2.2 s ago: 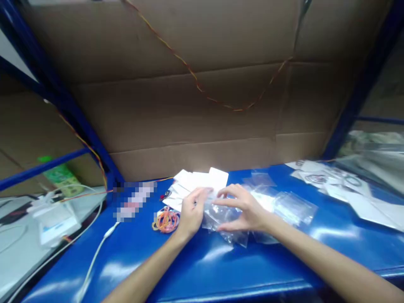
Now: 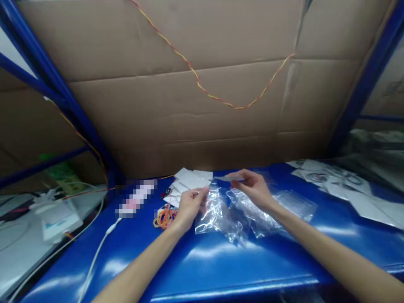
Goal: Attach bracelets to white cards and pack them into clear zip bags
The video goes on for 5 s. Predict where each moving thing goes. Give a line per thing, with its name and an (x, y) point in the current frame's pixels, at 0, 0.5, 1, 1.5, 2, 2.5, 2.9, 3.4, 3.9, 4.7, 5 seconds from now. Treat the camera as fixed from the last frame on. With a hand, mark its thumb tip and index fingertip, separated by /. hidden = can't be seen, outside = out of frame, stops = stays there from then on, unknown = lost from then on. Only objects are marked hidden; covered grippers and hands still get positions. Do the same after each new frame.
white card with hang slot: (230, 178) (227, 183) (245, 195) (233, 173) (226, 175) (226, 181) (224, 191) (224, 189) (215, 208) (212, 215) (215, 216)
left hand: (211, 187)/(209, 198) (214, 190)/(211, 200) (215, 189)/(211, 201) (213, 188)/(210, 200) (215, 190)/(212, 201) (218, 194)/(216, 203) (222, 199)/(215, 214) (223, 199)/(216, 213) (219, 196)/(218, 204) (218, 195)/(216, 207) (219, 198)/(221, 196)
right hand: (231, 183)/(231, 180) (232, 183)/(231, 181) (233, 187)/(229, 181) (228, 187)/(227, 186) (235, 175)/(236, 178) (235, 175)/(230, 171) (232, 182)/(225, 170) (231, 184)/(227, 171) (223, 198)/(216, 185) (222, 204)/(217, 198) (223, 199)/(219, 196)

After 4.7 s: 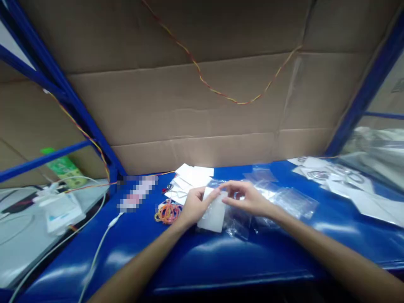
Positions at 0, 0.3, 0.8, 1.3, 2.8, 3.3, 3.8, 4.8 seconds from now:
white card with hang slot: (213, 210) (216, 211) (220, 210) (222, 208) (172, 173) (174, 174) (207, 201) (213, 211)
clear zip bag: (213, 210) (216, 210) (220, 210) (222, 207) (168, 170) (171, 170) (207, 200) (213, 210)
pink bracelet: hidden hidden hidden hidden hidden (184, 181) (226, 171) (224, 181)
left hand: (220, 191)/(217, 202) (220, 194)/(222, 192) (221, 191)/(223, 194) (221, 192)/(221, 197) (164, 164)/(166, 168) (168, 165)/(169, 167) (209, 183)/(209, 187) (220, 195)/(218, 201)
right hand: (223, 199)/(218, 193) (224, 195)/(220, 192) (224, 191)/(220, 190) (225, 189)/(220, 188) (181, 212)/(182, 213) (190, 176)/(192, 180) (233, 170)/(233, 173) (222, 182)/(226, 183)

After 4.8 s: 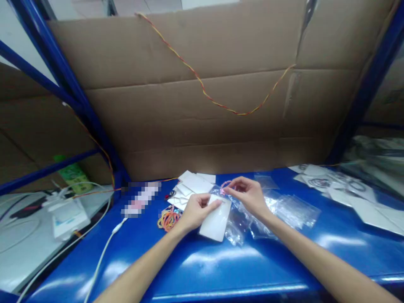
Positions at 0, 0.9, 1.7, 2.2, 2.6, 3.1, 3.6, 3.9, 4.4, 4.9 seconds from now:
white card with hang slot: (215, 218) hidden (216, 216) (211, 212) (215, 214) (216, 212) (215, 210) (215, 213) (214, 215) (215, 208)
clear zip bag: (215, 216) (215, 216) (216, 214) (212, 209) (216, 211) (216, 210) (215, 209) (215, 211) (214, 212) (215, 208)
pink bracelet: (226, 188) (226, 193) (227, 192) (223, 191) (220, 188) (216, 194) (215, 194) (213, 198) (216, 206) (216, 200)
right hand: (224, 189)/(228, 189) (222, 198)/(221, 183) (222, 202)/(219, 184) (223, 196)/(227, 178) (224, 190)/(224, 184) (231, 195)/(219, 185) (227, 201)/(216, 189) (222, 203)/(218, 194) (222, 197)/(220, 200) (222, 197)/(218, 184)

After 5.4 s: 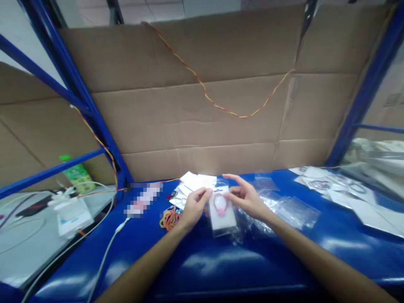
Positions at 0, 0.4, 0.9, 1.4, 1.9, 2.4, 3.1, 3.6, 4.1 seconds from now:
left hand: (213, 191)/(215, 197) (213, 190)/(214, 198) (213, 189)/(214, 192) (212, 189)/(209, 180) (215, 192)/(214, 187) (214, 189)/(214, 188) (217, 194)/(216, 189) (217, 195)/(217, 193) (217, 194)/(216, 193)
right hand: (224, 194)/(222, 178) (226, 195)/(221, 185) (224, 196)/(219, 188) (224, 194)/(220, 189) (225, 192)/(222, 183) (225, 190)/(222, 183) (226, 190)/(224, 188) (226, 189)/(224, 188) (224, 191)/(220, 192)

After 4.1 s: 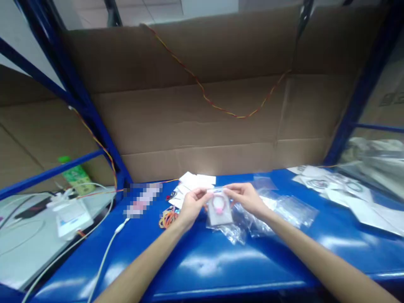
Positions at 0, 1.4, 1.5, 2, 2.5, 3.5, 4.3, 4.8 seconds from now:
white card with hang slot: (220, 207) (220, 207) (219, 207) (219, 210) (219, 210) (229, 175) (232, 179) (232, 186)
clear zip bag: (220, 208) (220, 208) (219, 208) (219, 210) (219, 210) (229, 175) (232, 179) (232, 186)
pink bracelet: (218, 204) (218, 204) (218, 203) (218, 205) (218, 206) (229, 174) (231, 178) (232, 185)
left hand: (216, 194)/(215, 193) (216, 194)/(215, 190) (216, 194)/(215, 189) (215, 193)/(215, 189) (216, 194)/(215, 190) (216, 197)/(218, 196) (222, 218)/(228, 210) (219, 208)/(224, 204)
right hand: (223, 191)/(219, 192) (222, 191)/(220, 198) (222, 191)/(220, 198) (222, 190)/(221, 199) (222, 192)/(225, 203) (236, 176)/(233, 179) (239, 185)/(235, 184) (236, 180)/(236, 180)

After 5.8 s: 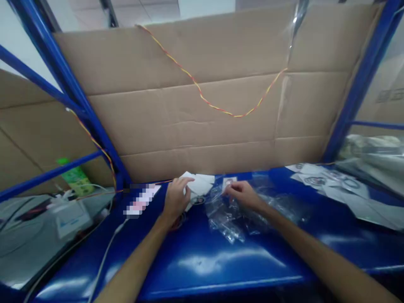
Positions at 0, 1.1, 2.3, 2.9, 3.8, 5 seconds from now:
white card with hang slot: (188, 178) (188, 178) (183, 178) (171, 177) (179, 171) (220, 188)
clear zip bag: (217, 205) (217, 206) (217, 206) (217, 206) (217, 204) (204, 203)
left hand: (188, 187)/(195, 182) (163, 186)/(165, 181) (184, 184)/(183, 178) (168, 178)/(163, 175) (174, 173)/(172, 176) (198, 184)/(199, 189)

